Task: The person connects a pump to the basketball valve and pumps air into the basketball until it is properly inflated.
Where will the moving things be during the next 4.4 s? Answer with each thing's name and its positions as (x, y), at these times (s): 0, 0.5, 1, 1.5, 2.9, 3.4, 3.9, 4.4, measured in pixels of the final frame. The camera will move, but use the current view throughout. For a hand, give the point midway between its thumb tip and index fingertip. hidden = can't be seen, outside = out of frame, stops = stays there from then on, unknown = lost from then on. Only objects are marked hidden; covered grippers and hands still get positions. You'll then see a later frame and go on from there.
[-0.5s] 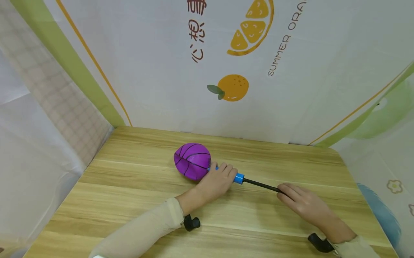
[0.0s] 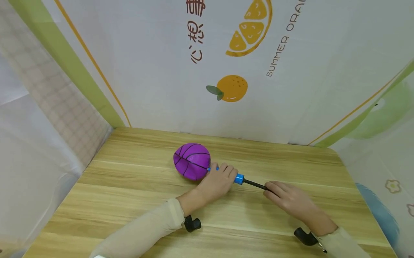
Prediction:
right hand: (265, 193) (250, 189) (249, 189) (270, 197) (250, 191) (250, 191) (271, 197) (274, 198)

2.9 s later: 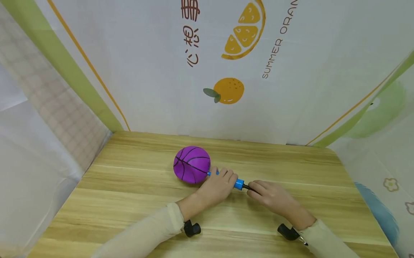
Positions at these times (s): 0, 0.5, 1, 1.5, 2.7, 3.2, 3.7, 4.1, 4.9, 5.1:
right hand: (248, 192) (248, 192) (269, 197) (272, 199) (246, 190) (256, 195) (274, 198) (269, 195) (245, 187) (244, 188)

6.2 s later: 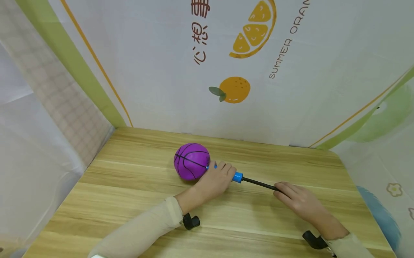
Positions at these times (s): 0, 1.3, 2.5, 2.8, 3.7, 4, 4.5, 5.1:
right hand: (276, 194) (250, 187) (274, 195) (278, 196) (257, 189) (250, 188) (248, 189) (273, 197)

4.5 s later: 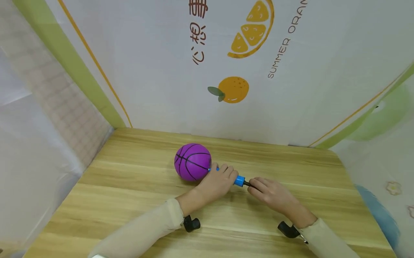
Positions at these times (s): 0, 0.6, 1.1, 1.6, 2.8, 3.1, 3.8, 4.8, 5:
right hand: (248, 189) (272, 196) (278, 198) (265, 192) (260, 192) (271, 195) (272, 193) (249, 188) (255, 189)

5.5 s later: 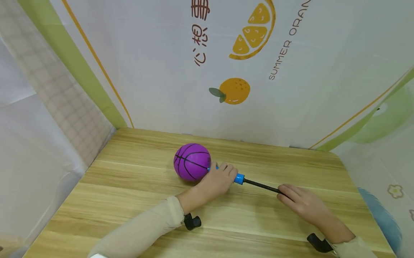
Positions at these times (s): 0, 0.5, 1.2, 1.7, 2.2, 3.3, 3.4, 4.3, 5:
right hand: (279, 196) (270, 192) (248, 188) (260, 191) (279, 195) (250, 188) (249, 187) (278, 195) (267, 192)

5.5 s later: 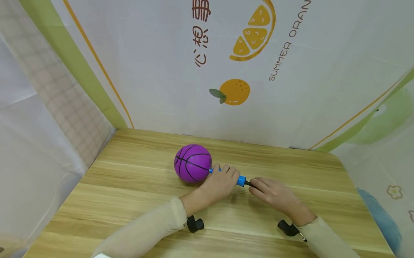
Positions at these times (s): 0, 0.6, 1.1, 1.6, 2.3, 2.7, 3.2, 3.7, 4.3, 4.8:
right hand: (250, 189) (255, 191) (279, 198) (271, 194) (251, 188) (251, 189) (275, 195) (279, 196) (257, 190) (251, 188)

